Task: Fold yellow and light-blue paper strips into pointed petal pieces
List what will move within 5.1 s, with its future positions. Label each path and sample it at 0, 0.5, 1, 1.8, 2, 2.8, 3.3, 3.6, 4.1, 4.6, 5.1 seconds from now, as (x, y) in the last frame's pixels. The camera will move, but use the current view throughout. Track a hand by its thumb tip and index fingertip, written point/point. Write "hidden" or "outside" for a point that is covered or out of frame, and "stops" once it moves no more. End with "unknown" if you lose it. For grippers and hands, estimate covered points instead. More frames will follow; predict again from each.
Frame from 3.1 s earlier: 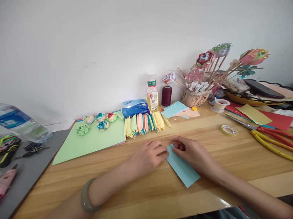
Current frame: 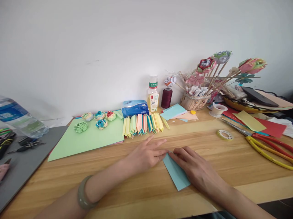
light-blue paper strip: (177, 172) (177, 172) (178, 172) (178, 171) (178, 171) (173, 153) (169, 152) stops
left hand: (162, 158)/(167, 155) (164, 156)/(169, 154) (165, 156)/(165, 154) (163, 157)/(167, 153) (163, 157)/(168, 154) (164, 162)/(169, 158) (166, 167)/(165, 170) (166, 168)/(165, 172) (169, 169)/(169, 167) (169, 167)/(166, 170) (168, 168)/(166, 169)
right hand: (180, 162)/(169, 155) (179, 161)/(170, 156) (176, 157)/(167, 152) (177, 157)/(168, 154) (181, 158)/(171, 155) (181, 163)/(176, 167) (177, 159)/(176, 164) (178, 158)/(178, 164) (176, 159)/(177, 163) (178, 159)/(177, 163) (178, 157)/(178, 161)

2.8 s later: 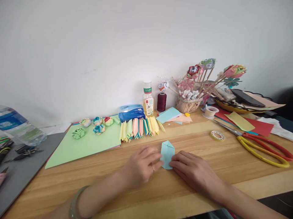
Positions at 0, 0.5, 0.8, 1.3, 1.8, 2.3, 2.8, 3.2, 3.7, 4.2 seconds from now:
light-blue paper strip: (167, 155) (164, 154) (164, 154) (163, 153) (164, 153) (165, 153) (166, 161) (173, 172) (172, 175) (172, 176)
left hand: (159, 164)/(164, 160) (161, 169)/(161, 173) (161, 171)/(161, 175) (164, 171)/(164, 169) (164, 169)/(162, 172) (163, 170)/(162, 171) (160, 165)/(157, 165) (158, 164)/(162, 161) (159, 164)/(161, 162) (156, 164)/(164, 162)
right hand: (175, 165)/(171, 169) (172, 161)/(171, 166) (173, 160)/(173, 166) (171, 161)/(171, 165) (173, 161)/(172, 165) (173, 159)/(172, 163) (167, 179)/(164, 179) (170, 155)/(169, 156) (170, 157)/(166, 160) (169, 162)/(165, 164)

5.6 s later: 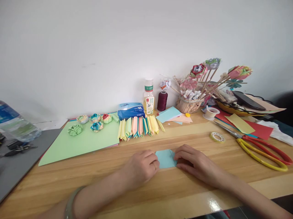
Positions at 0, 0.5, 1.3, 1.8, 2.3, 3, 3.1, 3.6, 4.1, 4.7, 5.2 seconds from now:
light-blue paper strip: (165, 159) (165, 158) (164, 156) (165, 156) (165, 155) (166, 151) (166, 151) (166, 154) (166, 156) (162, 161) (160, 160)
left hand: (157, 164)/(155, 168) (159, 165)/(158, 166) (156, 161)/(157, 164) (154, 158)/(155, 161) (155, 158)/(156, 161) (165, 153)/(159, 157) (165, 153)/(160, 157) (155, 160)/(159, 161) (160, 158)/(163, 150) (153, 157)/(156, 160) (153, 167)/(154, 162)
right hand: (179, 162)/(176, 162) (176, 157)/(177, 163) (174, 156)/(176, 162) (174, 156)/(175, 162) (173, 153)/(176, 158) (180, 158)/(168, 158) (181, 158)/(168, 158) (190, 167)/(176, 160) (174, 177)/(163, 180) (174, 160)/(169, 160) (172, 158)/(169, 160)

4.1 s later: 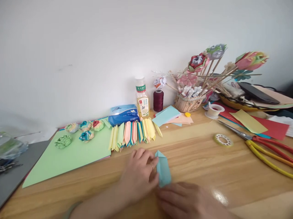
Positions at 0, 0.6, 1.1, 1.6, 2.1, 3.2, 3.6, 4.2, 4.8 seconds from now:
light-blue paper strip: (163, 169) (159, 174) (157, 174) (157, 171) (157, 171) (162, 176) (163, 177) (163, 176) (161, 179)
left hand: (158, 171)/(160, 160) (149, 169)/(152, 174) (150, 182)/(149, 177) (148, 177)/(149, 180) (147, 175)/(147, 180) (154, 209)/(161, 191) (156, 212)/(162, 191) (158, 211)/(162, 191) (157, 215)/(162, 192)
right hand: (173, 202)/(160, 204) (173, 174)/(168, 172) (170, 171)/(167, 173) (168, 167)/(169, 173) (171, 166)/(171, 173) (167, 164)/(169, 169) (169, 165)/(169, 171) (171, 165)/(169, 169) (176, 197)/(160, 172)

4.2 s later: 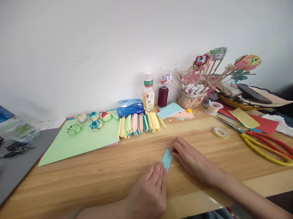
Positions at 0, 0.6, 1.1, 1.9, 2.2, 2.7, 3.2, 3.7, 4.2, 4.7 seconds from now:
light-blue paper strip: (167, 160) (166, 162) (166, 162) (166, 160) (164, 162) (162, 163) (161, 161) (160, 162) (164, 153) (168, 151)
left hand: (163, 186)/(166, 172) (163, 189)/(166, 172) (163, 189)/(166, 173) (165, 174)/(160, 175) (158, 166)/(159, 172) (154, 164)/(153, 170) (160, 168)/(164, 165) (148, 172)/(155, 173) (146, 173)/(151, 176) (164, 152)/(164, 153)
right hand: (175, 151)/(173, 155) (179, 177)/(165, 156) (180, 180)/(168, 155) (176, 168)/(168, 164) (170, 156)/(168, 161) (167, 155)/(168, 159) (166, 155)/(168, 155) (166, 153)/(168, 152) (174, 146)/(173, 149) (172, 148)/(169, 149)

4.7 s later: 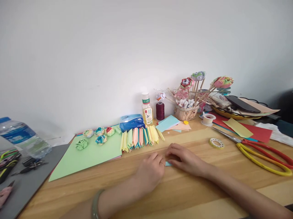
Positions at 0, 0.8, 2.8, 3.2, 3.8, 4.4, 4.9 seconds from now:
light-blue paper strip: (168, 164) (170, 165) (145, 138) stops
light-blue paper strip: (167, 123) (167, 123) (167, 122) (168, 168) (176, 176) (174, 178) (174, 178)
right hand: (169, 160)/(167, 161) (178, 162)/(179, 172) (170, 128)/(169, 129) (176, 176)/(173, 177) (192, 179)/(187, 180) (185, 171)/(191, 178) (185, 169)/(190, 178)

